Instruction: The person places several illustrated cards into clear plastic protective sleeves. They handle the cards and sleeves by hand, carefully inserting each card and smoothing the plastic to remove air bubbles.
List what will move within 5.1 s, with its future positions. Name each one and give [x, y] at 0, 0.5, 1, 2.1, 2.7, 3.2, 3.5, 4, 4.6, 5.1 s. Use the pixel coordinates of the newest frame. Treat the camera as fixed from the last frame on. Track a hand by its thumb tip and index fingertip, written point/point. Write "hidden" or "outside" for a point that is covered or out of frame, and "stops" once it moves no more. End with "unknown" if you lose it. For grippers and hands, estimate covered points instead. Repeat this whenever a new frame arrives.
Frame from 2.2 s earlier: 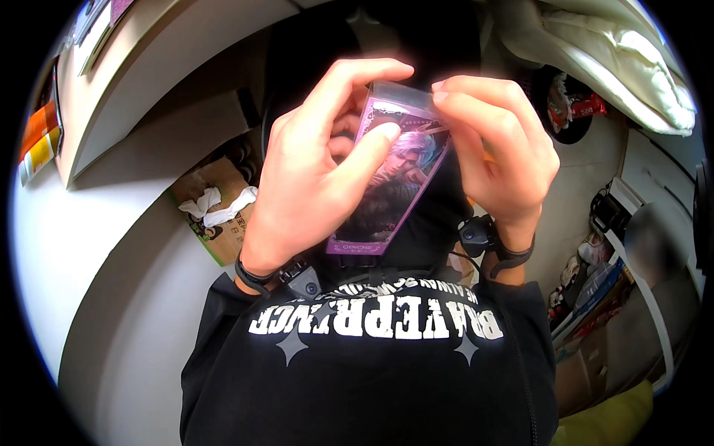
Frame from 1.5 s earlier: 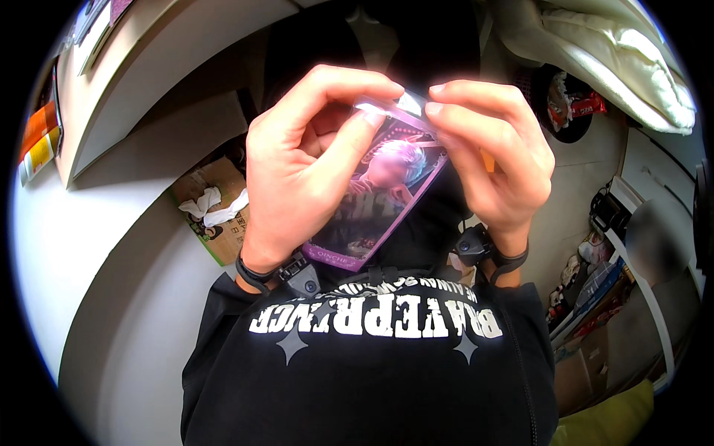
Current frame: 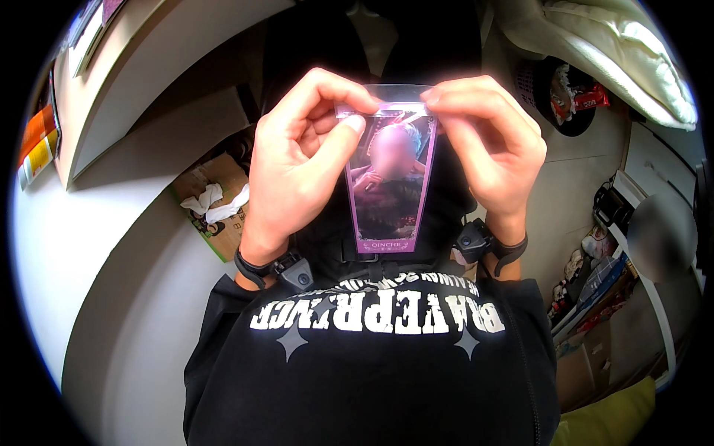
purple illustrated card in clear sleeve: [389, 176] [394, 182] [391, 197] [399, 194] [442, 173] [301, 122] [471, 154] [398, 175] [384, 151] [400, 162]
left hand: [355, 119]/[367, 106] [379, 125]/[355, 122] [374, 145]/[361, 62] [395, 128]/[392, 138] [403, 146]/[400, 138] [176, 119]/[222, 102] [423, 131]/[419, 111] [386, 121]/[395, 109] [345, 111]/[365, 111] [364, 122]/[376, 121]
right hand: [443, 111]/[436, 102] [423, 129]/[464, 92] [392, 152]/[424, 147] [417, 154]/[438, 151] [441, 171]/[451, 136] [543, 139]/[543, 135] [456, 166]/[473, 129] [463, 138]/[453, 119] [413, 125]/[419, 111] [430, 132]/[420, 110]

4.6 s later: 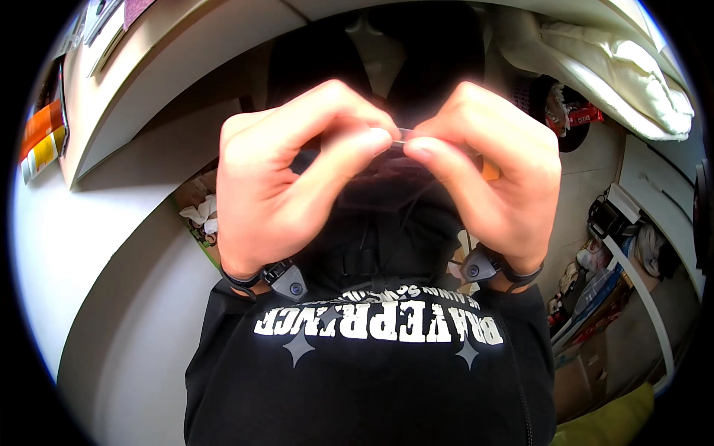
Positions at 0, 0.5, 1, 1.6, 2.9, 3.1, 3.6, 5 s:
purple illustrated card in clear sleeve: [393, 169] [407, 180] [386, 190] [363, 188] [395, 184] [376, 182] [385, 107] hidden
left hand: [359, 133]/[377, 133] [374, 142]/[385, 142] [360, 157]/[372, 151] [296, 141]/[313, 142] [356, 169]/[372, 147] [340, 160]/[357, 134] [277, 128]/[257, 50] [141, 42]/[246, 8]
right hand: [418, 147]/[424, 134] [433, 153]/[425, 133] [426, 180]/[437, 163] [482, 157]/[494, 151] [427, 177]/[440, 171] [416, 181]/[429, 174] [442, 161]/[447, 143] [438, 127]/[417, 84]

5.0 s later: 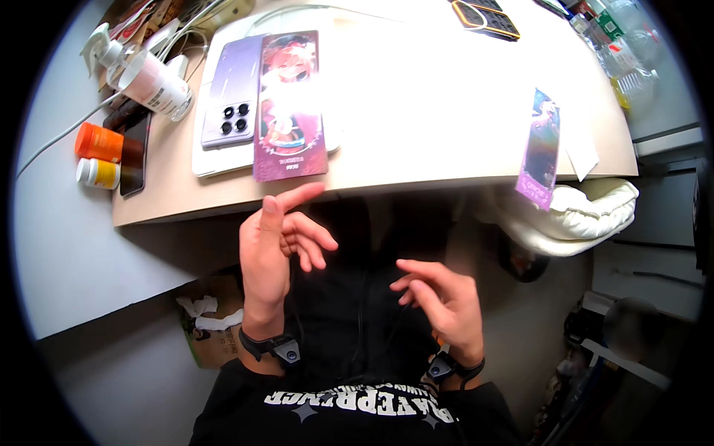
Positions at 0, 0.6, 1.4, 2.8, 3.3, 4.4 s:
maroon Yoimiya illustrated card: [290, 106] [324, 128] [315, 153] [504, 254] [510, 276] [446, 285]
clear plastic sleeve: hidden hidden hidden [456, 159] [411, 238] [396, 292]
left hand: [261, 192]/[316, 192] [289, 191]/[310, 203] [300, 231]/[324, 240] [418, 181]/[443, 172] [377, 297]/[394, 290] [380, 282]/[396, 247]
right hand: [412, 284]/[402, 258] [415, 290]/[403, 275] [400, 298]/[389, 287] [474, 285]/[463, 285] [483, 296]/[455, 256] [413, 338]/[401, 328]

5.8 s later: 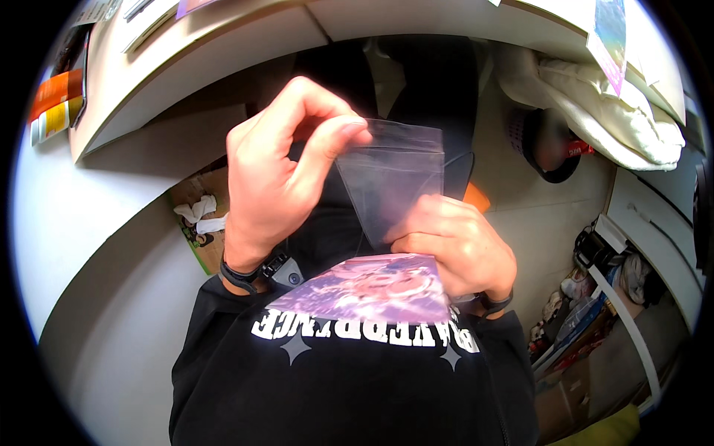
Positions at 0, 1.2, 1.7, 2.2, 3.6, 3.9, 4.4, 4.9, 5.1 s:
maroon Yoimiya illustrated card: [368, 290] [584, 133] [587, 141] [572, 135] [466, 182] [435, 175] [437, 177] [423, 185] [422, 181]
clear plastic sleeve: [393, 184] [446, 192] [448, 197] [435, 191] [426, 186] [426, 177] [435, 177] [426, 184] [426, 179]
left hand: [344, 115]/[340, 123] [426, 183]/[443, 153] [420, 189]/[453, 152] [415, 190]/[442, 125] [428, 187]/[451, 113] [422, 182]/[434, 103] [423, 184]/[442, 117] [439, 184]/[469, 129] [434, 177]/[467, 134]
right hand: [411, 261]/[406, 249] [580, 184]/[576, 121] [559, 181]/[585, 116] [527, 178]/[588, 106] [531, 196]/[555, 178] [489, 192]/[502, 162] [478, 194]/[498, 169] [462, 199]/[480, 180] [450, 191]/[467, 177]

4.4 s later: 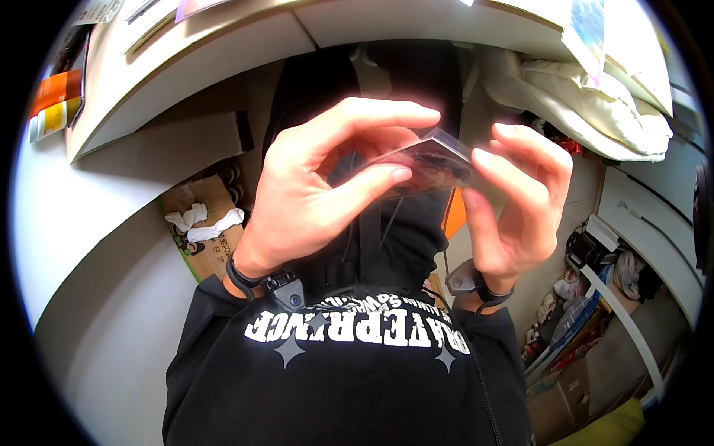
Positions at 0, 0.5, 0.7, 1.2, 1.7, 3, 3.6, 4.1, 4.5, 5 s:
maroon Yoimiya illustrated card: [415, 169] [402, 178] [401, 174] [384, 158] [369, 163] [381, 170] [388, 169] [377, 187] [394, 205] [381, 224]
clear plastic sleeve: [413, 169] [404, 176] [405, 172] [388, 151] [369, 157] [385, 159] [393, 162] [381, 177] [394, 200] [381, 219]
left hand: [402, 176]/[417, 111] [417, 176]/[442, 121] [412, 169]/[441, 126] [369, 119]/[380, 76] [346, 80]/[352, 46] [366, 97]/[392, 136] [377, 112]/[398, 149] [365, 82]/[397, 95] [374, 116]/[390, 101] [359, 164]/[372, 142]
right hand: [458, 186]/[472, 157] [442, 192]/[457, 170] [429, 184]/[444, 168] [452, 171]/[501, 122] [418, 170]/[448, 92] [417, 156]/[421, 110] [409, 171]/[414, 154] [439, 144]/[457, 88] [431, 129]/[419, 105] [425, 155]/[402, 146]

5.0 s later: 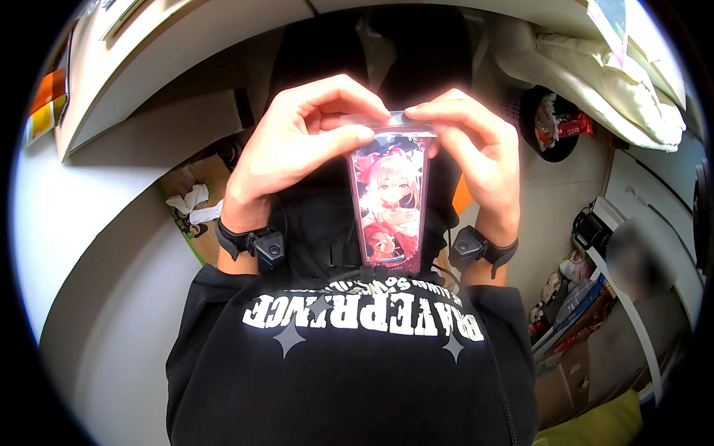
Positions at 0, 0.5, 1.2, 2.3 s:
maroon Yoimiya illustrated card: [390, 201] [390, 199] [396, 206] [412, 189]
clear plastic sleeve: [390, 195] [390, 193] [396, 201] [412, 185]
left hand: [366, 135]/[380, 111] [370, 138]/[383, 121] [375, 143]/[382, 111] [396, 108]/[390, 120]
right hand: [439, 126]/[413, 115] [428, 122]/[419, 107] [413, 143]/[424, 149] [428, 113]/[433, 118]

